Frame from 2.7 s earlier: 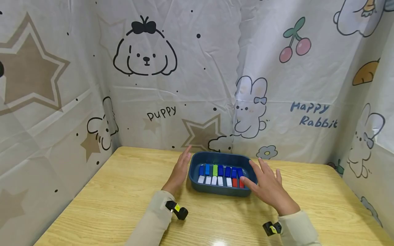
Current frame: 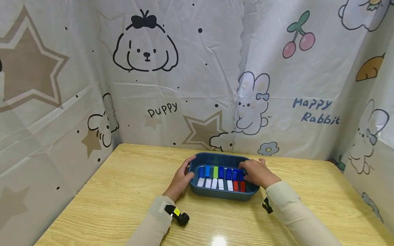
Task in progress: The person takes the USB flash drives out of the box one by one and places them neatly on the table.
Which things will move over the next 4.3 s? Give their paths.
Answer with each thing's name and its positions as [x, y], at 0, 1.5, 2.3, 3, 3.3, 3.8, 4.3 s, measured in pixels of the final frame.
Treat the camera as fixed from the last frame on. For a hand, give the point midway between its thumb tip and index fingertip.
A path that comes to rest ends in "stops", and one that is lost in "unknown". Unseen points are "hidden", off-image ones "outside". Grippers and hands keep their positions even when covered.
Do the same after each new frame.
dark blue USB flash drive: [241, 175] [241, 175] [241, 175] [240, 175] [242, 171] [248, 168] [252, 172]
left hand: [191, 163] [191, 163] [191, 163] [191, 162] [191, 160] [192, 157] [193, 155]

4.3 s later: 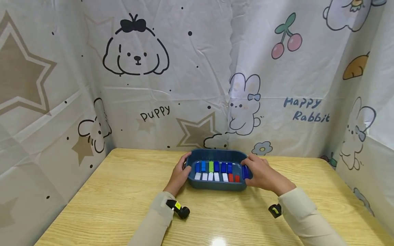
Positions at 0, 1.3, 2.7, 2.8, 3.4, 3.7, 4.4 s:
dark blue USB flash drive: [246, 172] [251, 196] [254, 209] stops
right hand: [237, 171] [243, 194] [246, 207] [247, 207] [245, 201] [242, 193] [231, 171]

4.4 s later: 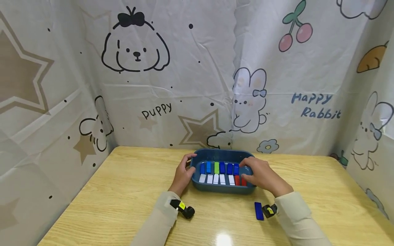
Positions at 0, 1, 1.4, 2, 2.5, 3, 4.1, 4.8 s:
dark blue USB flash drive: [236, 169] [236, 169] [234, 170] [233, 170] [233, 171] [233, 171] [234, 172] [236, 178]

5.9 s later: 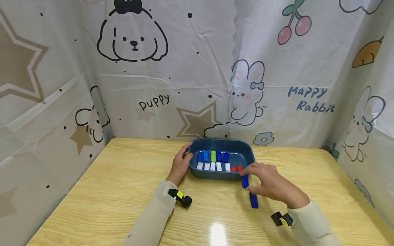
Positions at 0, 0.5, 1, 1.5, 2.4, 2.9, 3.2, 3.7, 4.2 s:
dark blue USB flash drive: [245, 181] [245, 194] [245, 198] stops
right hand: [238, 181] [238, 193] [238, 197] [239, 197] [240, 198] [239, 197] [237, 191] [232, 177] [226, 160]

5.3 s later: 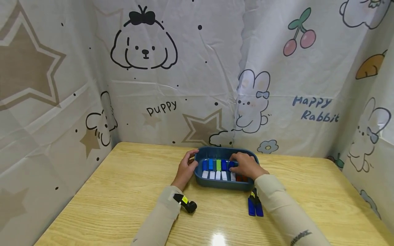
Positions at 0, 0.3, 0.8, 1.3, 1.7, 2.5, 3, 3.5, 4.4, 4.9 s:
dark blue USB flash drive: [231, 165] [231, 165] [231, 165] [231, 164] [234, 162] [238, 167] [239, 174] [241, 187] [245, 200] [244, 202]
right hand: [225, 164] [223, 164] [223, 164] [223, 164] [224, 162] [227, 168] [229, 175] [232, 187] [236, 198] [235, 201]

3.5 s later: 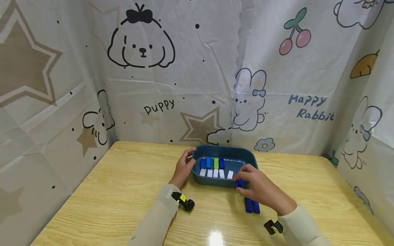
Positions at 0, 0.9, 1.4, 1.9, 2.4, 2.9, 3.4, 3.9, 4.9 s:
dark blue USB flash drive: [239, 184] [242, 197] [241, 199] [241, 201] stops
right hand: [230, 184] [234, 195] [232, 198] [232, 199] [233, 200] [233, 201] [233, 200] [229, 193] [219, 161]

